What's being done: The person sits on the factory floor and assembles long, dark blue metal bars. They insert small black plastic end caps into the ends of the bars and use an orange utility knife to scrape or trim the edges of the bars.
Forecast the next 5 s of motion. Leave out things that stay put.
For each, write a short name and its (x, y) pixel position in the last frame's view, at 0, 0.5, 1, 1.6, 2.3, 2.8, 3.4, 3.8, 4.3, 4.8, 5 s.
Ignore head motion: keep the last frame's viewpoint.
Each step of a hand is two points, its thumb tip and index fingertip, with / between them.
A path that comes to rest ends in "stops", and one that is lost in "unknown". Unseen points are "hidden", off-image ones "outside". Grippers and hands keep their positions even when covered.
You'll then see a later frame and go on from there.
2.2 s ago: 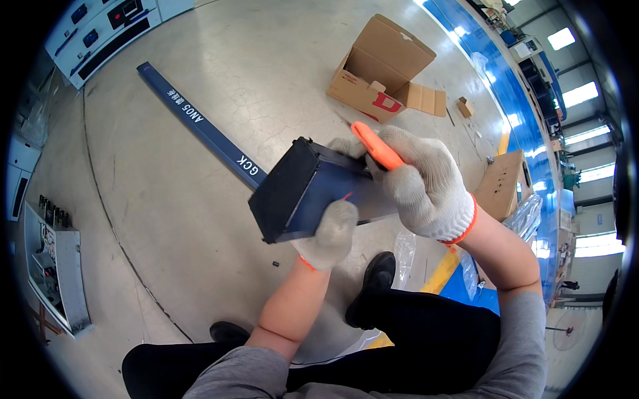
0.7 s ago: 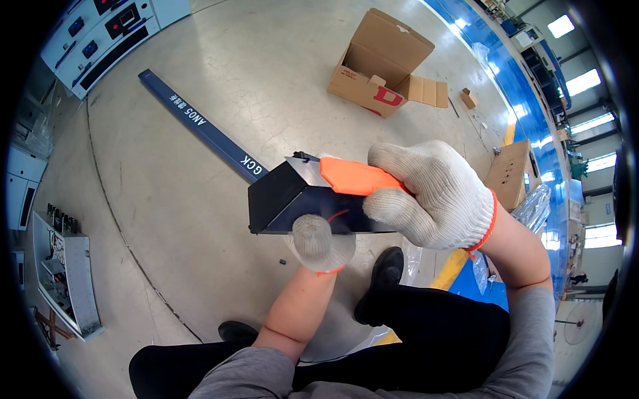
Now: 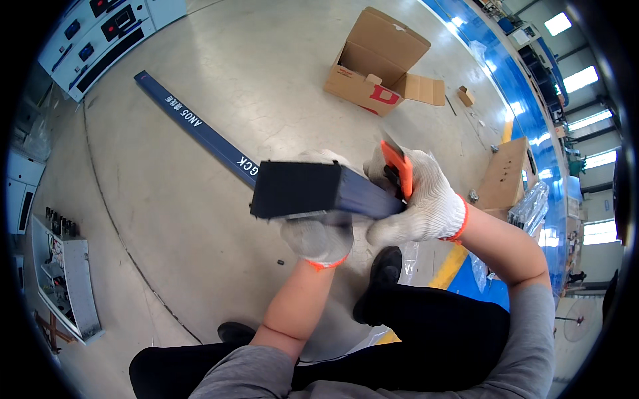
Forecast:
dark blue metal bar with black end cap: (324, 190) (293, 174) (296, 173) (326, 214) (323, 227) (340, 186) (310, 181) (318, 175) (338, 185) (324, 195) (324, 201)
orange utility knife: (397, 165) (348, 204) (338, 210) (352, 180) (359, 201) (399, 144) (366, 183) (363, 167) (378, 133) (383, 193) (381, 199)
left hand: (270, 215)/(304, 160) (345, 199)/(324, 165) (369, 219)/(360, 202) (392, 223)/(382, 202) (374, 245)/(382, 206) (335, 187)/(332, 144) (356, 198)/(294, 160) (353, 180)/(299, 158) (345, 197)/(298, 161) (372, 212)/(286, 171) (374, 222)/(310, 164)
right hand: (364, 236)/(385, 191) (338, 231)/(350, 203) (341, 239)/(358, 204) (347, 209)/(366, 186) (360, 218)/(383, 200) (391, 179)/(383, 147) (361, 202)/(363, 172) (370, 190)/(361, 158) (397, 144)/(392, 136) (386, 219)/(375, 157) (381, 218)/(370, 160)

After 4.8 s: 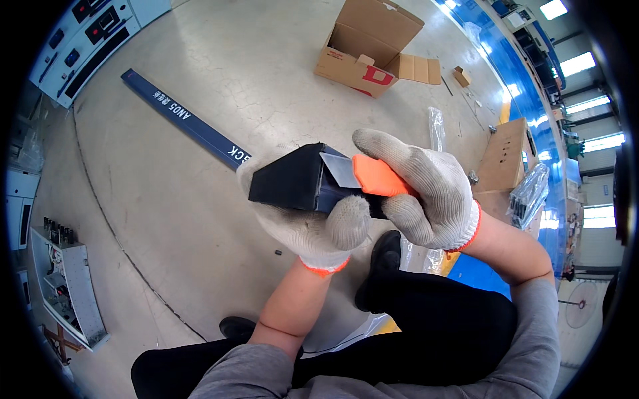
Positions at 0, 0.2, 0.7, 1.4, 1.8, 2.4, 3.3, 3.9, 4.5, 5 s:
dark blue metal bar with black end cap: (312, 182) (310, 188) (312, 182) (310, 183) (318, 188) (307, 167) (308, 169) (335, 192) (320, 200) (331, 203)
orange utility knife: (377, 177) (375, 183) (372, 175) (367, 173) (432, 138) (367, 209) (367, 208) (419, 160) (392, 242) (393, 248)
left hand: (366, 198)/(270, 157) (367, 210)/(295, 147) (371, 193)/(283, 159) (355, 196)/(279, 154) (318, 204)/(250, 155) (308, 200)/(269, 155) (285, 223)/(279, 160) (253, 220)/(256, 157) (348, 228)/(288, 169) (367, 218)/(305, 178)
right hand: (382, 205)/(367, 137) (377, 205)/(362, 140) (374, 197)/(364, 134) (375, 185)/(363, 133) (427, 157)/(413, 130) (372, 230)/(345, 148) (383, 221)/(354, 143) (423, 178)/(406, 133) (397, 265)/(371, 179) (409, 258)/(388, 170)

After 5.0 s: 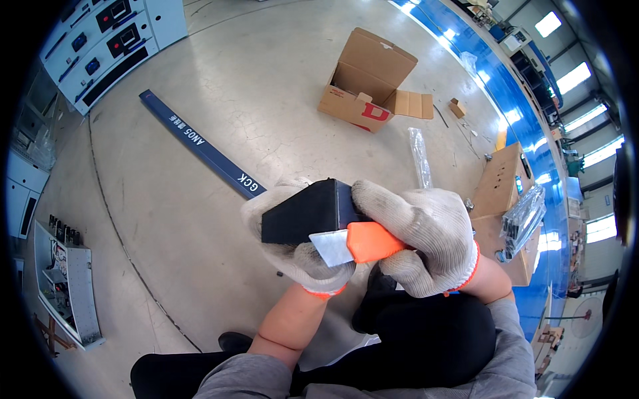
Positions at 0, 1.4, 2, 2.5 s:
orange utility knife: (370, 242) (371, 241) (371, 246) (368, 193)
left hand: (351, 221)/(307, 192) (374, 241)/(313, 138) (388, 231)/(315, 138) (374, 188)/(305, 135)
right hand: (382, 249)/(366, 186) (378, 263)/(347, 199) (383, 264)/(352, 202) (380, 223)/(348, 163)

